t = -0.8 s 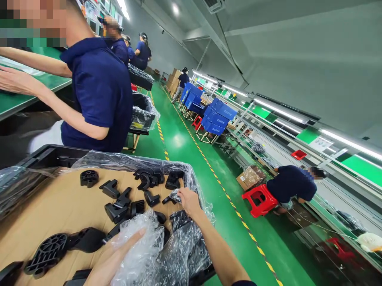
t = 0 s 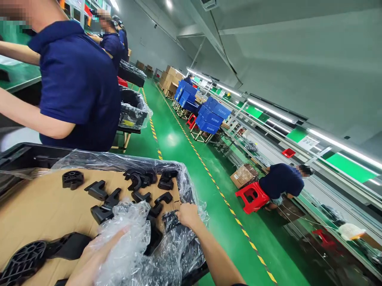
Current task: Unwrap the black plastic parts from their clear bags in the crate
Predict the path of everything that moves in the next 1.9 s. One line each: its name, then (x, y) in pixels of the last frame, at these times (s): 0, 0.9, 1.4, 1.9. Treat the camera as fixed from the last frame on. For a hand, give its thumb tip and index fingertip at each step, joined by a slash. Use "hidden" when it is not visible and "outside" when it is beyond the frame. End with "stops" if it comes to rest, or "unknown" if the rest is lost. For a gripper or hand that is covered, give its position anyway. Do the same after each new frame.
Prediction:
black plastic part: (171, 219) (173, 206) (173, 227) (172, 223)
right hand: (176, 209)/(178, 211) (182, 197)/(178, 199) (179, 227)/(179, 223) (183, 222)/(183, 218)

